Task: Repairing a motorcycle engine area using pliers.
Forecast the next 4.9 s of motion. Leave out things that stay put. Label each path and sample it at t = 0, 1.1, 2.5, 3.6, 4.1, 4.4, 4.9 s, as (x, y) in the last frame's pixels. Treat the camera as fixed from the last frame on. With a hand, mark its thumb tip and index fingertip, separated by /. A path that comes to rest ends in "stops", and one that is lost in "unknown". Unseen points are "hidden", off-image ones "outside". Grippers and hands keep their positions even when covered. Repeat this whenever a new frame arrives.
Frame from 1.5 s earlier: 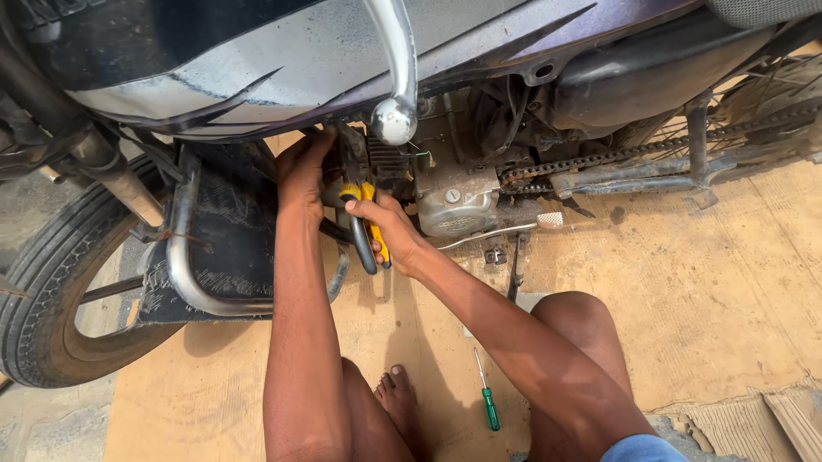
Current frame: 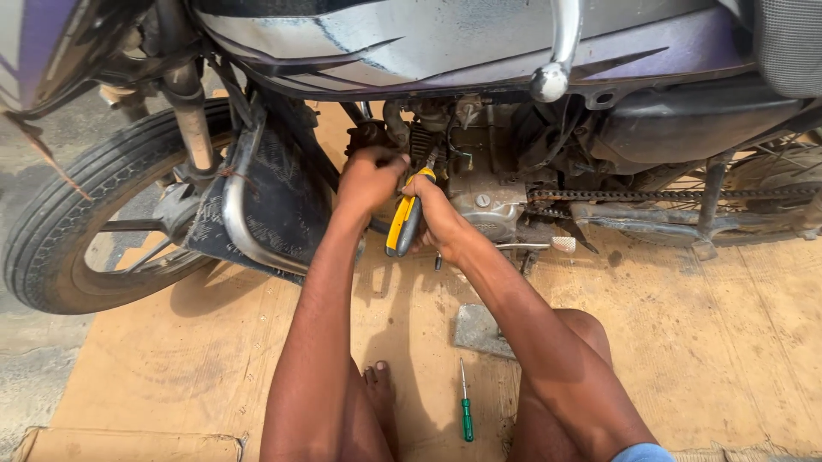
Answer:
yellow and black pliers: (414, 200) (400, 175) (401, 175) (410, 174) (410, 184) (412, 183) (397, 184)
left hand: (404, 157)/(395, 157) (372, 179)/(368, 160) (397, 188)/(399, 160) (397, 183)/(388, 173) (408, 142)/(405, 147) (408, 149)/(403, 147) (399, 145)/(395, 141)
right hand: (407, 188)/(399, 209) (402, 188)/(390, 182) (409, 152)/(387, 155) (392, 153)/(379, 173) (405, 183)/(394, 191) (402, 193)/(398, 175) (390, 186)/(383, 194)

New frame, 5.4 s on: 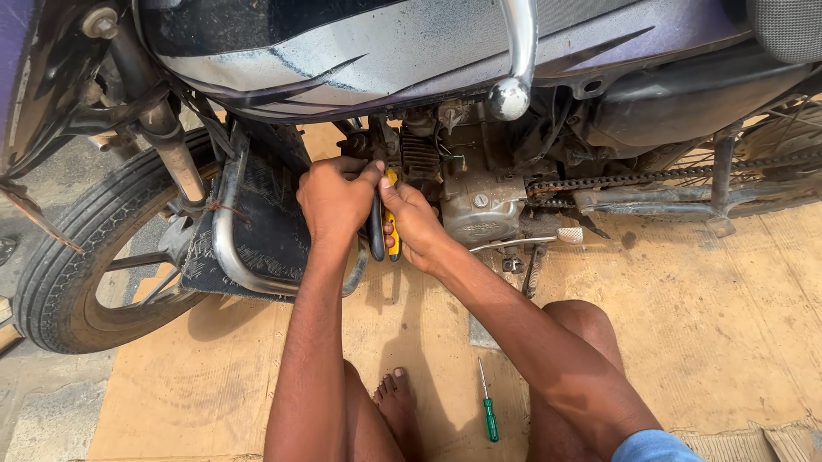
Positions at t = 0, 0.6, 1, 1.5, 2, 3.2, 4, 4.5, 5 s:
yellow and black pliers: (383, 187) (381, 181) (384, 179) (380, 179) (387, 182) (371, 175) (357, 163) (362, 176) (375, 182)
left hand: (380, 163)/(366, 167) (386, 149)/(366, 154) (389, 149)/(367, 154) (386, 145)/(363, 153) (395, 158)/(372, 155) (374, 142)/(366, 145) (356, 123)/(344, 121) (368, 142)/(352, 132) (376, 157)/(365, 156)
right hand: (385, 177)/(372, 194) (395, 171)/(377, 193) (394, 170)/(374, 191) (375, 174)/(360, 194) (360, 214)/(360, 206) (362, 177)/(359, 196) (341, 151)/(344, 173) (337, 187)/(348, 198) (356, 207)/(358, 192)

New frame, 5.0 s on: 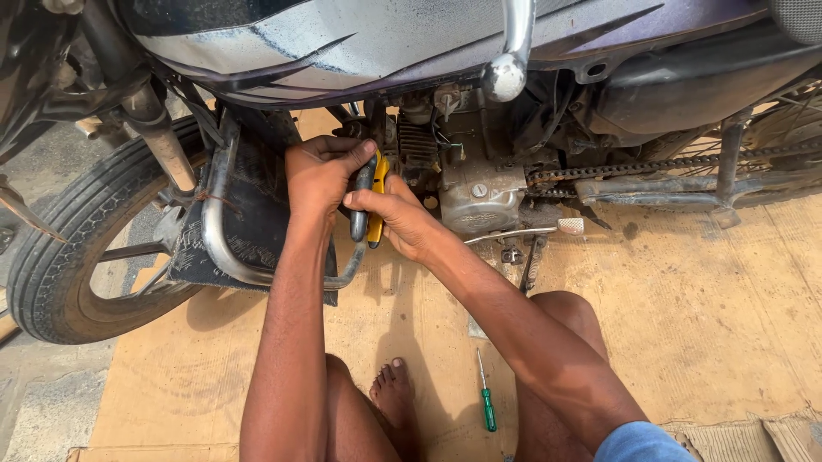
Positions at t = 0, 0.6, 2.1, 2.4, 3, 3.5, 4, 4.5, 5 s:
yellow and black pliers: (371, 171) (386, 170) (396, 168) (399, 172) (415, 195) (444, 205) (452, 203) (433, 197) (432, 146)
left hand: (371, 145)/(361, 144) (379, 156)/(372, 155) (394, 171)/(385, 165) (402, 170)/(390, 167) (366, 119)/(369, 128) (376, 96)/(378, 109) (376, 99)/(378, 95) (389, 126)/(393, 141) (417, 144)/(429, 150)
right hand: (351, 197)/(354, 181) (364, 190)/(376, 170) (388, 194)/(391, 164) (391, 198)/(390, 191) (401, 215)/(406, 208) (431, 222)/(437, 212) (441, 226)/(442, 222) (430, 203)/(420, 196) (423, 148)/(445, 134)

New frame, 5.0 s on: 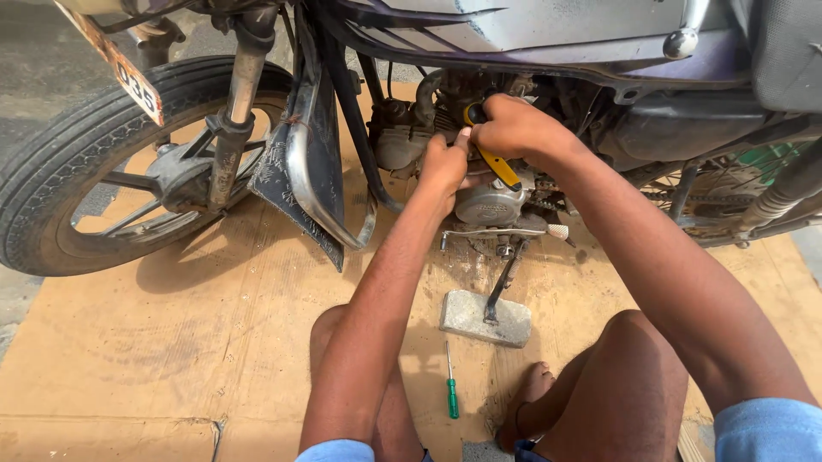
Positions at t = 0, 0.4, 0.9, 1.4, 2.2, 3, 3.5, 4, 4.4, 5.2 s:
yellow and black pliers: (479, 132) (475, 115) (462, 110) (452, 103) (455, 115) (449, 96) (447, 96) (447, 99) stops
left hand: (468, 127)/(470, 137) (478, 132)/(465, 134) (464, 117)/(457, 127) (457, 113)/(453, 115) (460, 126)/(452, 125) (458, 111)/(461, 106) (463, 115)/(471, 116) (464, 113)/(473, 117) (472, 120)/(478, 120) (470, 114)/(478, 119)
right hand: (476, 130)/(491, 124) (480, 107)/(501, 99) (466, 103)/(479, 96) (468, 100)/(469, 81) (494, 113)/(488, 95) (476, 89)/(474, 74) (458, 111)/(474, 73) (475, 108)/(482, 79) (484, 122)/(492, 94) (485, 118)/(486, 79)

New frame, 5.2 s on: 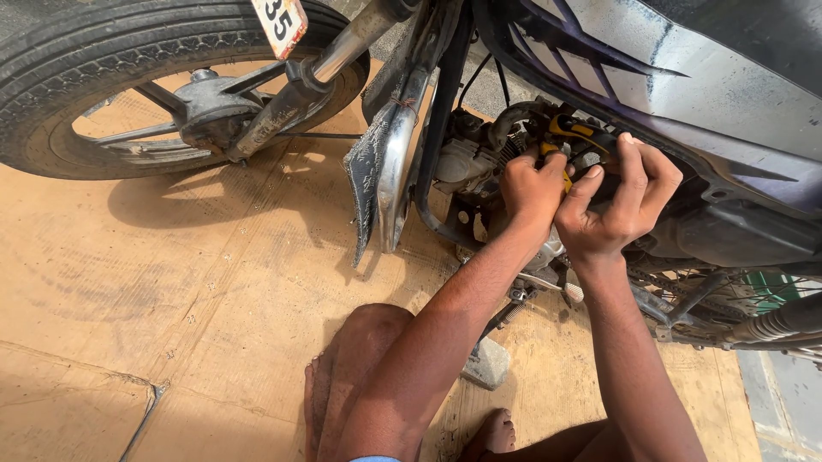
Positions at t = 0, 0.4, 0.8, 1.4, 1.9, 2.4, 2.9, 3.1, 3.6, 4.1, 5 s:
yellow and black pliers: (560, 139) (559, 138) (558, 141) (547, 159) (551, 161) (569, 131) (565, 140) (561, 152) (535, 166) (531, 176) (500, 159)
left hand: (561, 156)/(565, 163) (562, 152)/(566, 165) (557, 159)/(560, 171) (538, 169)/(540, 167) (536, 169)/(542, 171) (569, 144)/(570, 149) (568, 153)/(574, 164) (560, 163)/(562, 168) (526, 169)/(526, 162) (512, 163)/(518, 159) (515, 126)/(506, 113)
right hand: (602, 171)/(630, 135) (596, 156)/(614, 128) (585, 169)/(601, 158) (554, 198)/(564, 211) (558, 201)/(579, 207) (615, 139)/(635, 130) (588, 160)/(606, 145) (578, 180)/(603, 175) (543, 180)/(530, 181) (515, 211)/(524, 201) (477, 184)/(482, 185)

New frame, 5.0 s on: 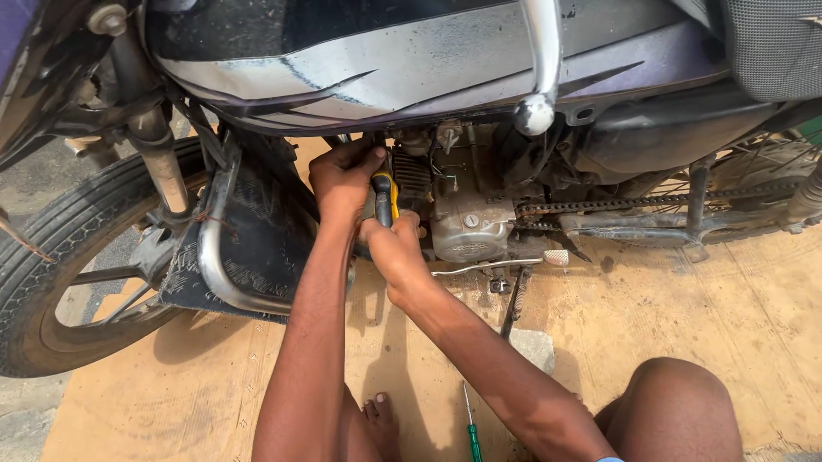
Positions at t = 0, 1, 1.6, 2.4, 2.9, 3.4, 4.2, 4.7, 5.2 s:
yellow and black pliers: (384, 190) (395, 198) (373, 184) (387, 202) (385, 196) (392, 196) (380, 194) (387, 202) (419, 182)
left hand: (382, 151)/(372, 143) (387, 162)/(376, 143) (375, 145)/(363, 142) (380, 165)/(371, 148) (384, 161)/(373, 141) (382, 166)/(373, 152) (375, 161)/(368, 149) (347, 149)/(370, 152) (401, 165)/(405, 162)
right hand: (367, 229)/(387, 219) (383, 241)/(399, 209) (340, 211)/(350, 210) (380, 249)/(406, 200) (373, 244)/(407, 192) (388, 229)/(408, 188) (369, 232)/(409, 189) (368, 205)/(373, 200) (409, 191)/(404, 189)

